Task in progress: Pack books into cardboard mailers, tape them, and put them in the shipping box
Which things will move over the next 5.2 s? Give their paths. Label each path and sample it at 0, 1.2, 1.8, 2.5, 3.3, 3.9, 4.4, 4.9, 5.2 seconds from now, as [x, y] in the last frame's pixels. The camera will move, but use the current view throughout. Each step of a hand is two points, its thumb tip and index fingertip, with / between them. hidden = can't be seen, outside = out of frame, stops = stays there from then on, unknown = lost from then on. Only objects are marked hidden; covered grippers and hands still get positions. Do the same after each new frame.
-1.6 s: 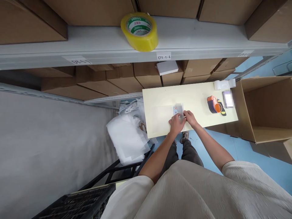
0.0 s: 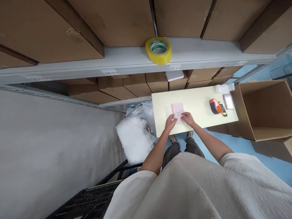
black and yellow utility knife: [223, 110] [223, 110] [223, 110] [213, 98] [177, 114] [171, 115] [175, 126] [178, 124] [184, 118]
left hand: [176, 119]/[175, 115] [192, 118]/[193, 114] [192, 120]/[192, 116] [187, 120]/[188, 117] [165, 126]/[167, 122] stops
right hand: [182, 117]/[181, 115] [221, 113]/[220, 110] [222, 108]/[221, 105] [215, 100]/[211, 98] [178, 117]/[179, 119] [173, 118]/[173, 118] [178, 129]/[178, 129] [179, 126]/[183, 129] [184, 119]/[185, 121]

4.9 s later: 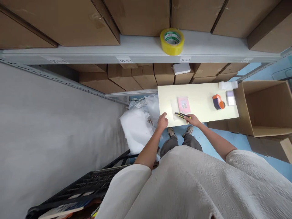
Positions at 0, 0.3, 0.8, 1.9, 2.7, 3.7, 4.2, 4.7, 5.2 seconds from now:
small pink book in clear wrap: [184, 105] [184, 105] [184, 105] [184, 105] [184, 106] [173, 108] [173, 108] [168, 100] [164, 97]
black and yellow utility knife: [182, 116] [188, 109] [212, 91] [234, 46] stops
left hand: [167, 119]/[168, 113] [167, 119]/[168, 114] [168, 116]/[167, 112] [181, 112]/[181, 109] [182, 116]/[180, 109] [170, 112]/[169, 109] unknown
right hand: [183, 117]/[186, 120] [188, 111]/[189, 114] [215, 91]/[209, 93] [223, 68]/[219, 65] [188, 107]/[188, 107] [180, 110]/[179, 109] [178, 110]/[178, 110] [173, 103]/[173, 104] [170, 100]/[170, 99]

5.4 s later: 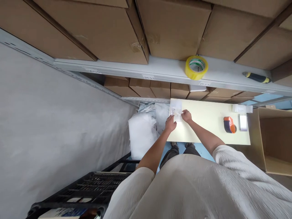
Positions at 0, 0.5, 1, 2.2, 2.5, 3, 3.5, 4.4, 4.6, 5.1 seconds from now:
cardboard mailer with white labels: hidden hidden hidden hidden hidden hidden hidden outside outside [217, 143]
left hand: [175, 122]/[174, 115] [181, 126]/[181, 119] [188, 140]/[186, 132] outside outside outside unknown
right hand: [183, 114]/[182, 112] [194, 124]/[193, 120] [200, 131]/[197, 128] outside outside outside unknown

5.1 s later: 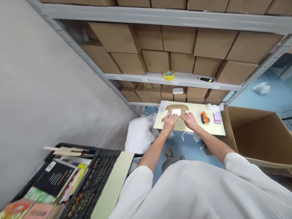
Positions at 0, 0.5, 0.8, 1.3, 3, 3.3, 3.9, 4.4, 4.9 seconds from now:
cardboard mailer with white labels: [176, 112] [178, 109] [177, 110] [179, 110] [182, 113] [181, 113] [178, 105] [181, 101] [182, 101]
left hand: [174, 119]/[179, 116] [175, 118]/[181, 116] [174, 119]/[180, 116] [174, 119]/[178, 115] [174, 116]/[176, 115] [173, 114]/[174, 112] [171, 105]/[169, 101] [171, 102]/[171, 103] [174, 105]/[173, 104]
right hand: [184, 119]/[179, 116] [183, 119]/[181, 116] [181, 120]/[181, 118] [186, 113]/[185, 111] [189, 116]/[192, 115] [188, 114]/[191, 113] [191, 105]/[194, 104] [193, 100]/[191, 101] [193, 101]/[193, 101]

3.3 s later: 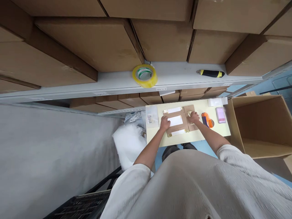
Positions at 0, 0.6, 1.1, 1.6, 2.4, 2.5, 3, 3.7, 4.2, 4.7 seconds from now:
cardboard mailer with white labels: [180, 120] [176, 115] [180, 114] [181, 114] [181, 117] [181, 117] [182, 117] [180, 118] stops
left hand: [169, 122]/[169, 118] [163, 114]/[160, 109] [164, 116]/[164, 117] [170, 120]/[169, 118] [171, 115]/[168, 112] [172, 115]/[170, 112] [174, 116]/[172, 114] [174, 120]/[170, 113] [180, 130]/[183, 119] [179, 130]/[182, 119]
right hand: [188, 117]/[190, 114] [191, 108]/[194, 104] [196, 107]/[191, 106] [196, 110]/[195, 106] [193, 117]/[192, 113] [193, 119]/[192, 113] [194, 120]/[193, 114] [190, 120]/[190, 115] [194, 120]/[194, 115] [204, 124]/[205, 123]

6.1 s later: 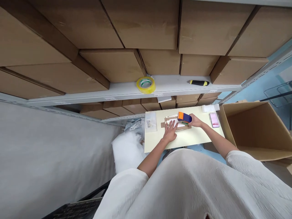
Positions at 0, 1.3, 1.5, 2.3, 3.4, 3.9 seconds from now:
orange and blue tape dispenser: [185, 117] [183, 120] [181, 120] [179, 120] [176, 121] [176, 121]
left hand: [174, 133]/[178, 123] [173, 120]/[169, 116] [170, 119]/[165, 116] [160, 123]/[155, 122] [165, 124]/[161, 124] [172, 128]/[168, 117]
right hand: [186, 124]/[188, 119] [188, 124]/[187, 120] [188, 124]/[186, 120] [188, 122]/[185, 118] [186, 122]/[183, 119] [187, 123]/[182, 118]

